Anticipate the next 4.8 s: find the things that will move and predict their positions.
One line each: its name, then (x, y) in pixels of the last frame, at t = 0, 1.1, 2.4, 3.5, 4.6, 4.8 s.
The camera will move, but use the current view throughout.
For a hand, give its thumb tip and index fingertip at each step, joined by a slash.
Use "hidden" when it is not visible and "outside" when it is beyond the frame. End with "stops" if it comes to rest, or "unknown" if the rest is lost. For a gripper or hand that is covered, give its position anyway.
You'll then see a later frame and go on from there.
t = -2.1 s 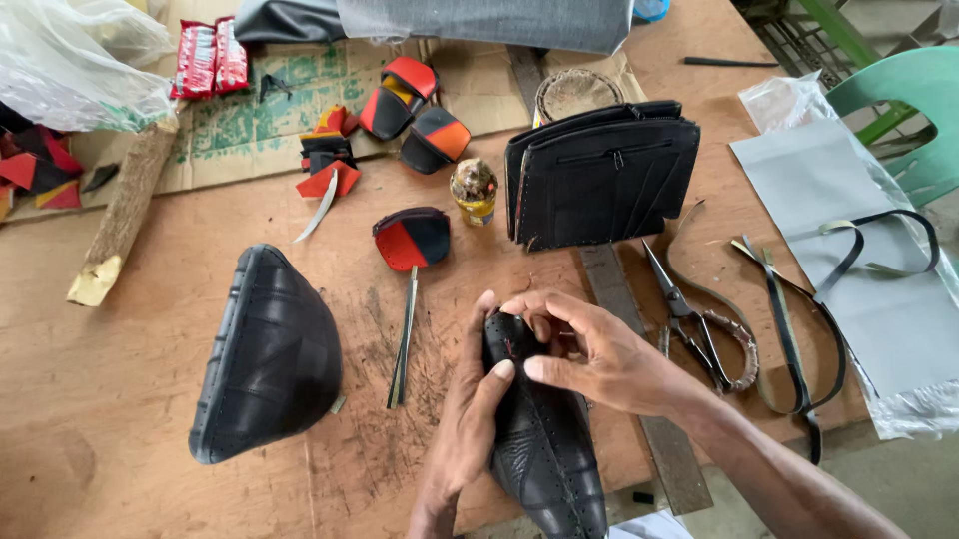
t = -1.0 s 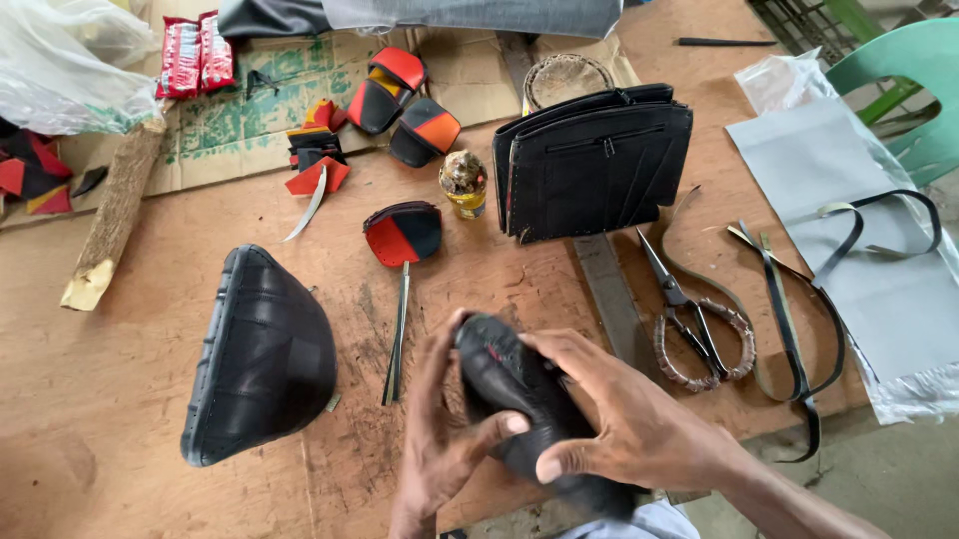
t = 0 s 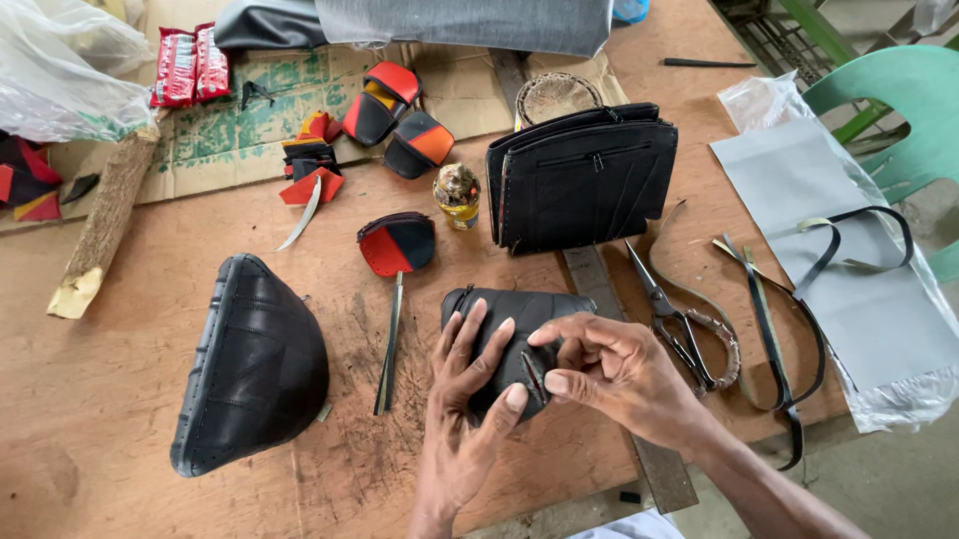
left hand: (527, 391)/(510, 328) (522, 396)/(504, 326) (544, 405)/(542, 338) (544, 416)/(533, 351) (562, 430)/(550, 364) (564, 430)/(552, 362)
right hand: (555, 382)/(537, 345) (544, 381)/(532, 342) (549, 398)/(550, 362) (557, 401)/(551, 367) (569, 414)/(588, 418) (571, 414)/(589, 406)

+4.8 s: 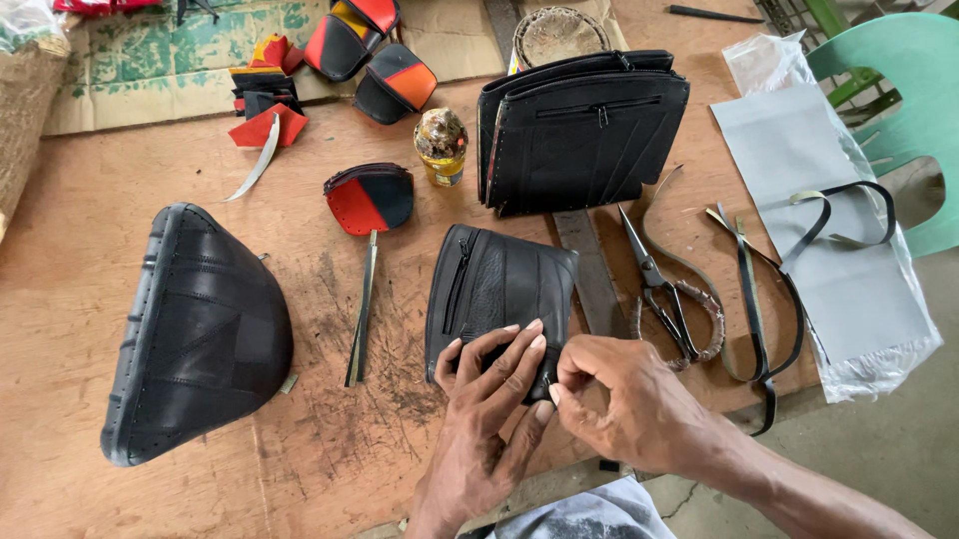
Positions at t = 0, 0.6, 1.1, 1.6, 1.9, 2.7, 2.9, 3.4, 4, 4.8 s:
black leather zippered pouch: (502, 307) (487, 304) (484, 301) (486, 301) (488, 300) (487, 297) (489, 295) (483, 327) (495, 333) (483, 338)
left hand: (551, 413)/(539, 341) (541, 400)/(522, 329) (525, 388)/(513, 319) (518, 389)/(515, 322) (525, 392)/(520, 323) (528, 405)/(527, 321) (532, 401)/(518, 315) (547, 400)/(495, 308) (483, 343)/(465, 264) (473, 345)/(458, 273)
right hand: (558, 396)/(576, 388) (550, 395)/(558, 376) (537, 380)/(549, 360) (537, 376)/(542, 371) (534, 380)/(553, 376) (544, 366)/(563, 353) (547, 362)/(555, 354) (556, 370)/(550, 333) (507, 335)/(531, 303) (490, 344)/(510, 335)

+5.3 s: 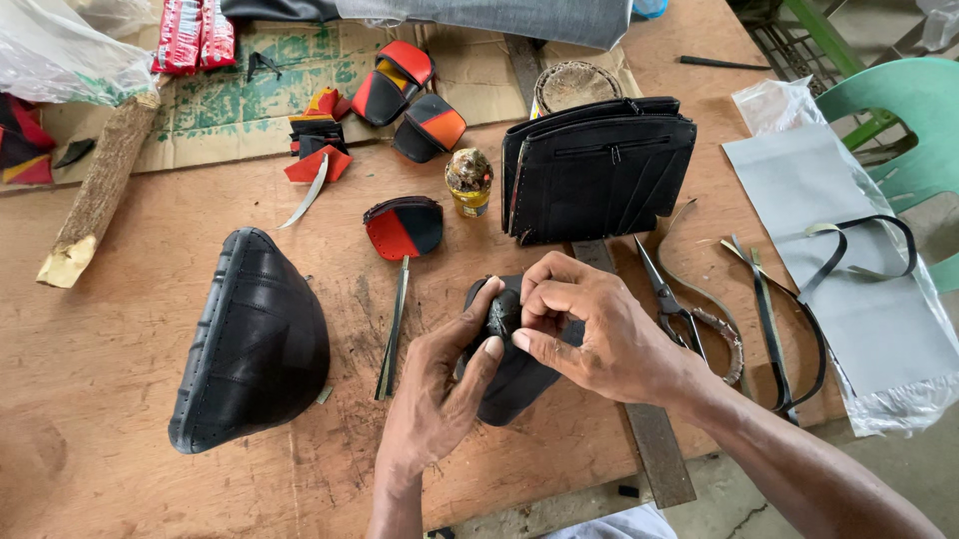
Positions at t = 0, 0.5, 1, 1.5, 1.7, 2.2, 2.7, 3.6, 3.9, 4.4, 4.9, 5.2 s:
black leather zippered pouch: (509, 350) (514, 350) (517, 345) (521, 346) (525, 349) (525, 351) (524, 350) (510, 315) (502, 338) (500, 328) (508, 331) (510, 333)
left hand: (499, 342)/(493, 284) (512, 342)/(498, 281) (518, 339)/(512, 287) (522, 350)/(524, 301) (518, 353)/(527, 304) (534, 358)/(535, 313) (533, 358)/(544, 315) (544, 397)/(550, 302) (550, 386)/(518, 337) (571, 395)/(533, 320) (579, 397)/(555, 318) (579, 397)/(558, 321)
right hand: (517, 343)/(537, 336) (523, 341)/(548, 333) (532, 342)/(555, 339) (539, 351)/(582, 349) (536, 356)/(581, 353) (553, 365)/(594, 357) (555, 354)/(590, 355) (567, 362)/(570, 343) (557, 359)/(541, 303) (566, 381)/(559, 351) (574, 370)/(587, 350) (564, 366)/(582, 356)

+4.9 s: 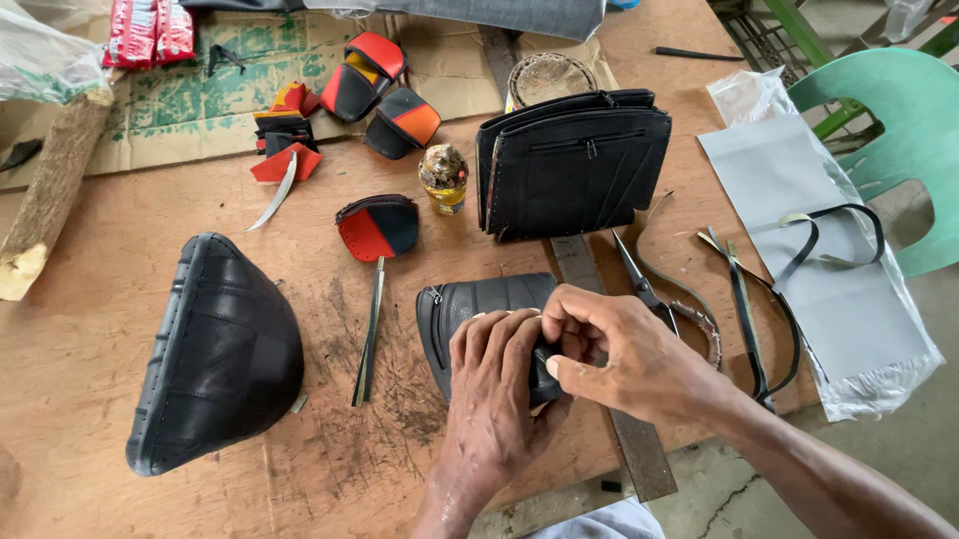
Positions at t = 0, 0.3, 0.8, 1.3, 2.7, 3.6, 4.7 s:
left hand: (563, 398)/(538, 319) (563, 398)/(540, 322) (552, 395)/(522, 312) (571, 391)/(519, 336) (511, 380)/(495, 311) (508, 406)/(499, 330) (534, 416)/(515, 348)
right hand: (558, 371)/(571, 350) (547, 368)/(565, 357) (544, 383)/(546, 347) (589, 324)/(588, 355) (533, 368)/(517, 323) (535, 387)/(521, 339) (545, 408)/(576, 400)

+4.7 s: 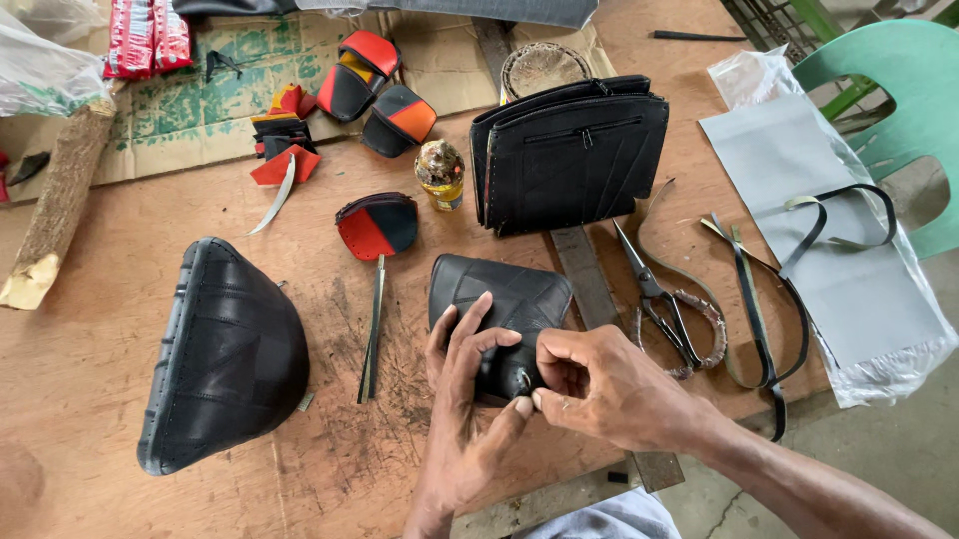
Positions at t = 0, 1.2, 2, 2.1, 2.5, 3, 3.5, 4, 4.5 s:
black leather zippered pouch: (499, 322) (514, 334) stops
left hand: (532, 409)/(511, 341) (535, 438)/(525, 368) (532, 443)/(528, 379) (535, 440)/(528, 380) (543, 440)/(534, 385) (541, 438)/(533, 381) (537, 444)/(528, 392) (543, 424)/(522, 342) (505, 347)/(484, 261)
right hand: (543, 401)/(575, 391) (556, 427)/(582, 425) (545, 423)/(577, 435) (548, 426)/(579, 434) (557, 434)/(584, 442) (551, 424)/(578, 440) (557, 425)/(587, 443) (555, 397)/(568, 401) (522, 339)/(540, 308)

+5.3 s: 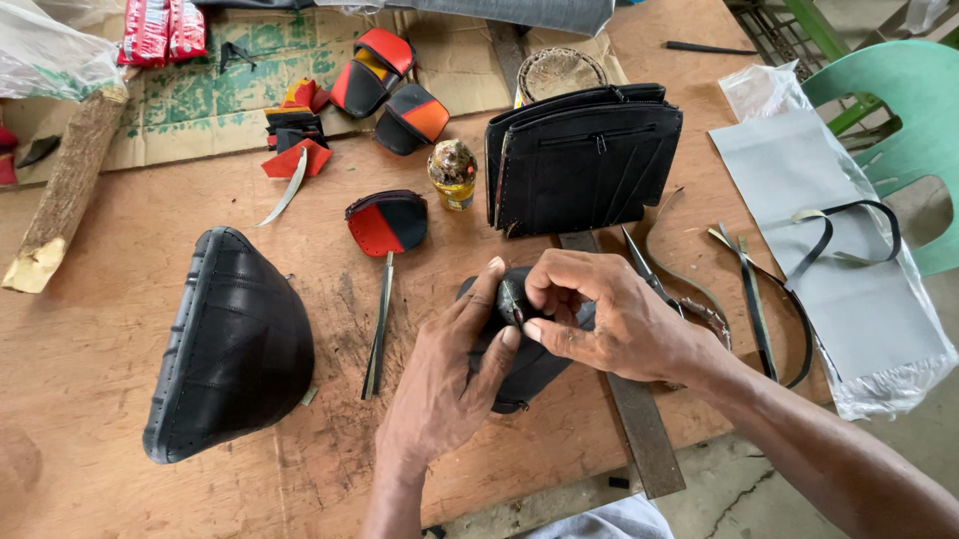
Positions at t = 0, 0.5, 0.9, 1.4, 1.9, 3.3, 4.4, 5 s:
left hand: (514, 330)/(494, 257) (509, 318)/(496, 251) (507, 317)/(495, 255) (504, 323)/(499, 267) (511, 325)/(506, 269) (520, 339)/(522, 291) (526, 344)/(523, 307) (525, 364)/(516, 301)
right hand: (529, 332)/(546, 312) (527, 315)/(540, 302) (526, 317)/(546, 310) (525, 325)/(548, 317) (530, 324)/(544, 315) (541, 338)/(569, 330) (544, 327)/(563, 339) (542, 359)/(567, 335)

